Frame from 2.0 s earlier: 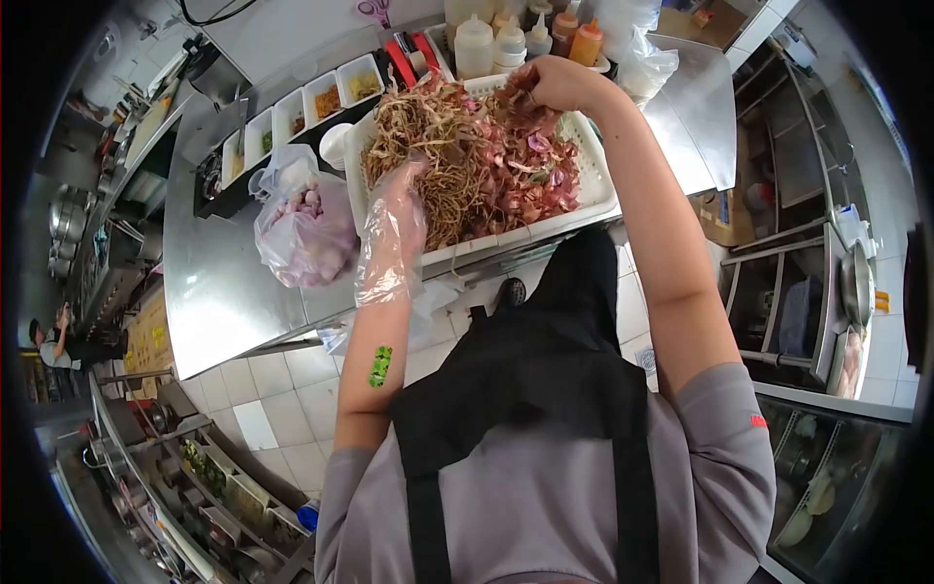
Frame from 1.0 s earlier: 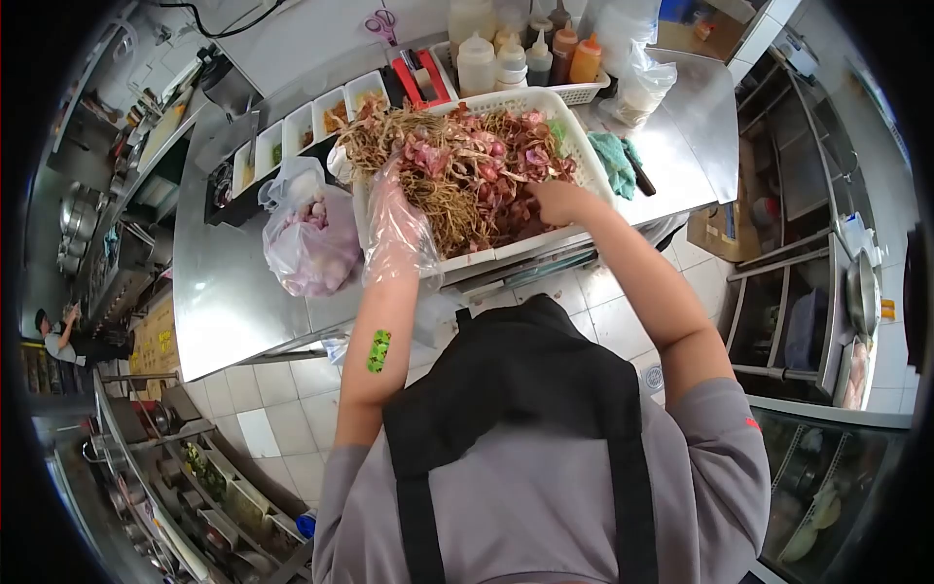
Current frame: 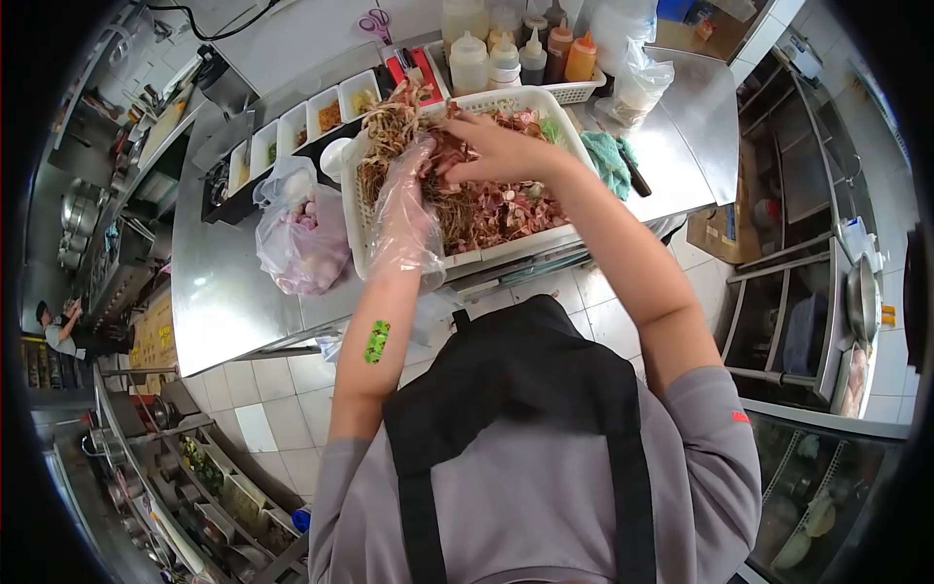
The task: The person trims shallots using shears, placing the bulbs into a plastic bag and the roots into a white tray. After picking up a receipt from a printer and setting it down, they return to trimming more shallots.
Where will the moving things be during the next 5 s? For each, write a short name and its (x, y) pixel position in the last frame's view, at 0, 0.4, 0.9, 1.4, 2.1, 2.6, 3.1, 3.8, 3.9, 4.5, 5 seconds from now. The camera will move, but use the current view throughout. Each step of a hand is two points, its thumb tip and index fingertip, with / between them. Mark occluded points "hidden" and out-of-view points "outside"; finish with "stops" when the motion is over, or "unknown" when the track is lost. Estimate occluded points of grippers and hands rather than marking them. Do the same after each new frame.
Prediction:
handful of dry shallot stalks and peels: (401, 120) (373, 132) (344, 144) (328, 153) (337, 151) (338, 148) (344, 147) (359, 143) (368, 142) (432, 104) (217, 375)
left hand: (429, 148)/(434, 141) (393, 155)/(407, 140) (359, 154)/(377, 138) (348, 157)/(357, 142) (359, 162)/(365, 144) (358, 160)/(368, 140) (366, 159)/(379, 141) (379, 151)/(388, 135) (392, 147)/(397, 132) (462, 117)/(465, 117) (202, 215)/(209, 183)
right hand: (450, 176)/(442, 125) (503, 246)/(535, 225) (499, 247)/(521, 234) (443, 247)/(436, 224) (513, 246)/(490, 254) (550, 182)/(529, 176) (532, 225)/(534, 223) (558, 147)/(550, 142) (549, 140)/(540, 134) (479, 94)/(469, 93) (182, 188)/(169, 185)

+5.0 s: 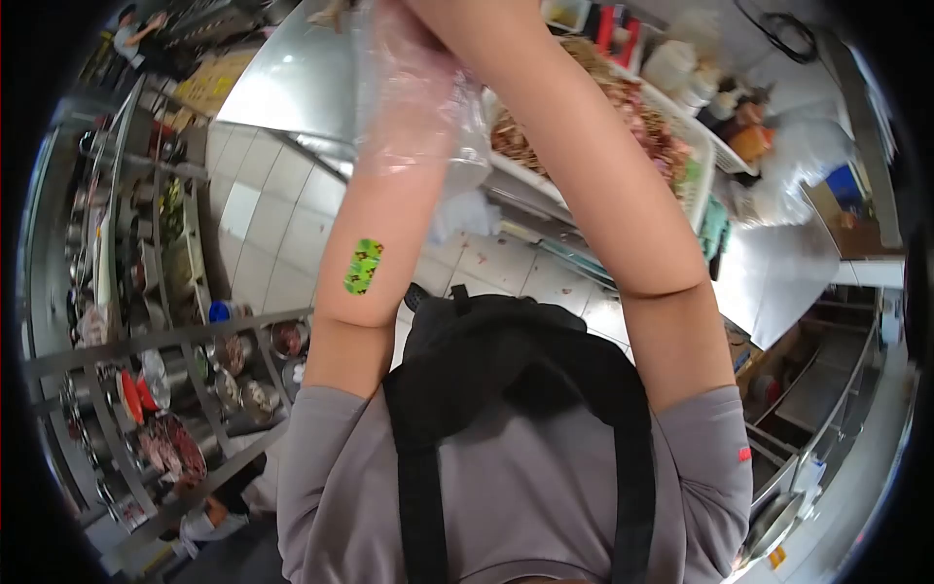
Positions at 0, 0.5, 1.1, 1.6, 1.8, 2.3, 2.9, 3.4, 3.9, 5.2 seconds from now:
handful of dry shallot stalks and peels: (267, 116) (118, 230) (115, 178) (118, 125) (131, 92) (142, 57) (137, 50) (122, 77) (107, 120) hidden
left hand: outside (136, 229)/(137, 215) (118, 170)/(119, 161) (125, 117)/(127, 111) (135, 88)/(137, 83) (149, 55)/(150, 50) (140, 47)/(141, 44) (126, 75)/(127, 73) (107, 114)/(108, 117) (109, 106)/(109, 110)
right hand: outside (127, 224)/(125, 217) (121, 169)/(120, 167) (122, 117)/(122, 115) (135, 86)/(136, 84) (145, 52)/(145, 51) (141, 46)/(141, 45) (125, 70)/(124, 71) (112, 119)/(112, 119) (104, 157)/(103, 159)

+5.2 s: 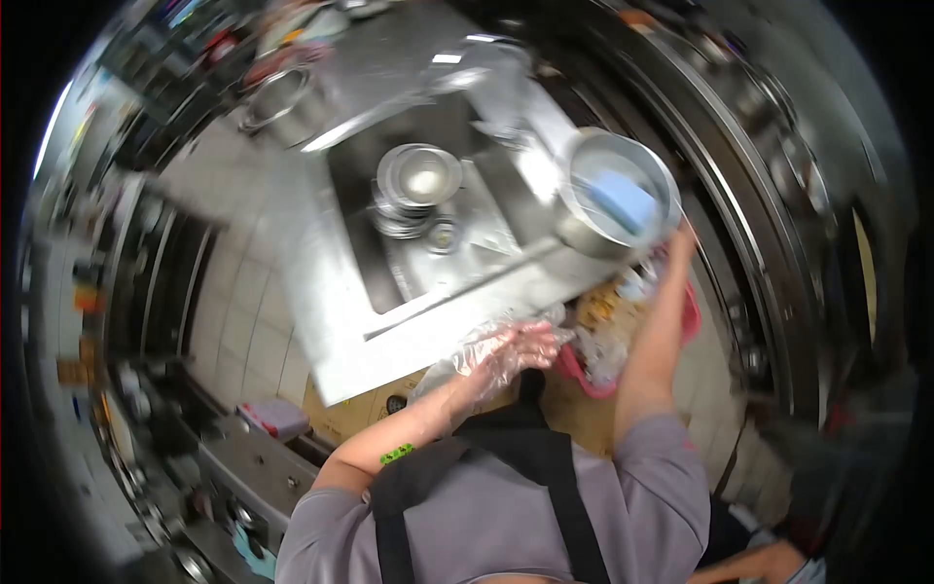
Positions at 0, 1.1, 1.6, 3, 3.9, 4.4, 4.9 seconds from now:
left hand: (506, 332)/(541, 326) (133, 356)/(134, 346) (109, 225)/(108, 234) (102, 154)/(101, 155) (98, 175)/(95, 184) (97, 168)/(94, 179) (96, 160)/(95, 169)
right hand: (668, 224)/(677, 222) (165, 277)/(168, 274) (125, 243)/(133, 245) (154, 130)/(158, 129) (116, 160)/(118, 161) (72, 177)/(70, 177) (66, 186)/(65, 189)

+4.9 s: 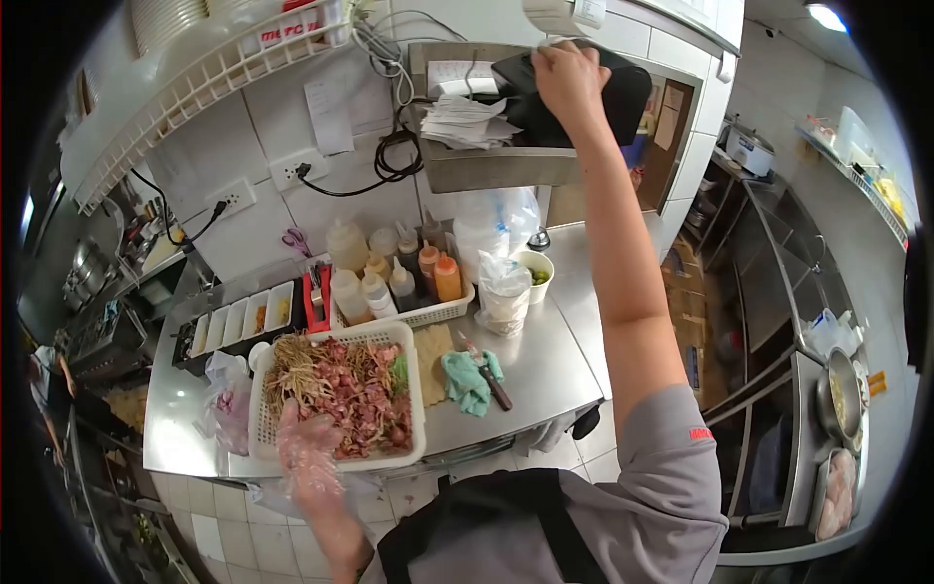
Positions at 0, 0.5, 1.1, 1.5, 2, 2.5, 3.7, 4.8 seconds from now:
white paper receipt: (555, 20) (581, 331) (643, 310) (692, 49) (603, 6) hidden hidden hidden
white paper receipt: (587, 12) (599, 269) (540, 385) (580, 388) (560, 547) (503, 581) (127, 523) (95, 376)
left hand: (298, 450)/(286, 408) (508, 436)/(477, 342) (530, 403)/(502, 384) (568, 409)/(548, 395) (564, 565)/(542, 558) outside outside (159, 535)/(160, 537)
right hand: (536, 60)/(539, 56) (618, 323)/(616, 315) (662, 296)/(663, 283) (709, 56)/(706, 50) (616, 12)/(612, 14) (710, 48)/(707, 38) (138, 510)/(134, 506) (103, 367)/(103, 366)

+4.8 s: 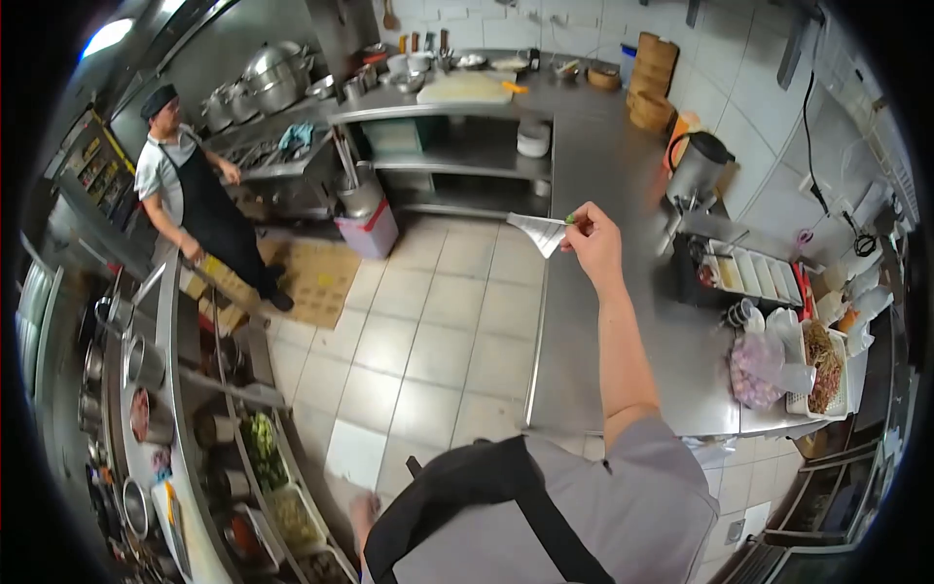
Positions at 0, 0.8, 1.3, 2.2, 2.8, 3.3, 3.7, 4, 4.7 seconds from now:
dark-handled knife: (841, 384) (841, 384) (841, 384) (841, 384) (841, 384) (841, 384) (841, 384) (841, 371) (858, 370)
white paper receipt: (540, 232) outside hidden hidden hidden hidden hidden hidden hidden
bunch of shallots with dry stalks: (820, 347) (820, 347) (820, 347) (820, 347) (820, 347) (820, 347) (820, 347) (820, 356) (855, 362)
left hand: (373, 494)/(367, 496) (337, 271)/(339, 277) (375, 309)/(372, 309) (628, 471)/(631, 478) (778, 488)/(776, 478) (868, 408)/(869, 389) (854, 344)/(860, 325) (826, 349)/(830, 339) (868, 351)/(870, 341)
right hand: (567, 223)/(569, 222) outside outside (651, 533)/(639, 536) (773, 544)/(760, 552) (813, 452)/(810, 457) (858, 408)/(856, 409) (836, 383)/(840, 372) (853, 381)/(853, 382)

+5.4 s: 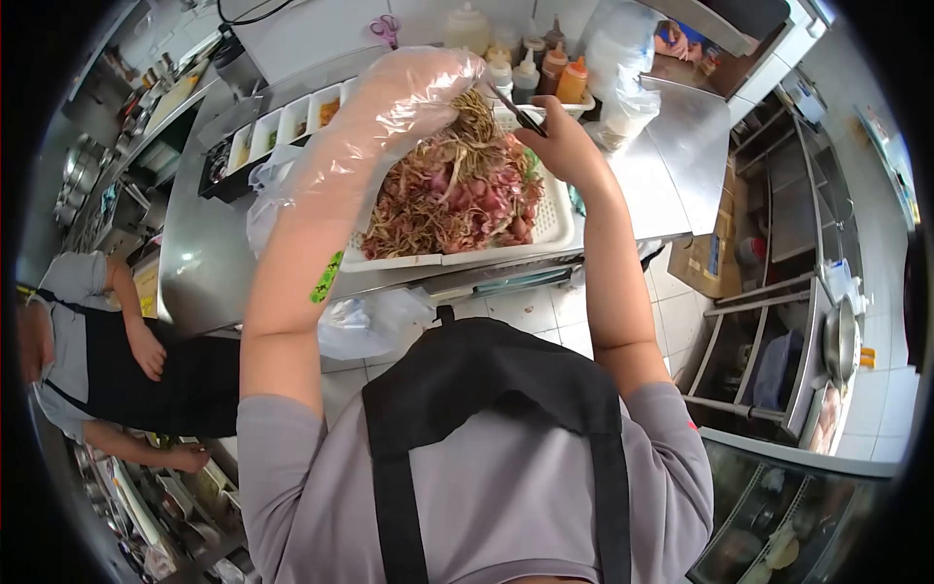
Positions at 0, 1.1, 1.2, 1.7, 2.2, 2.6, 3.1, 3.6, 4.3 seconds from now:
dark-handled knife: (518, 114) (565, 67) (564, 65) (547, 42) (448, 29) (496, 8) (559, 6) hidden hidden
bunch of shallots with dry stalks: (470, 134) (554, 126) (558, 126) (550, 119) (480, 95) (518, 96) (562, 92) (549, 107) hidden
left hand: (446, 104)/(469, 73) (394, 176)/(379, 165) (392, 167)/(374, 146) (368, 122)/(353, 96) (442, 94)/(443, 63) (398, 128)/(405, 117) (387, 180)/(389, 162) (426, 84)/(423, 72) (411, 211)/(409, 192)
right hand: (517, 130)/(534, 95) (558, 132)/(556, 131) (561, 133)/(559, 130) (555, 119)/(558, 99) (475, 99)/(472, 85) (531, 88)/(525, 76) (586, 77)/(579, 62) (566, 87)/(555, 66) unknown

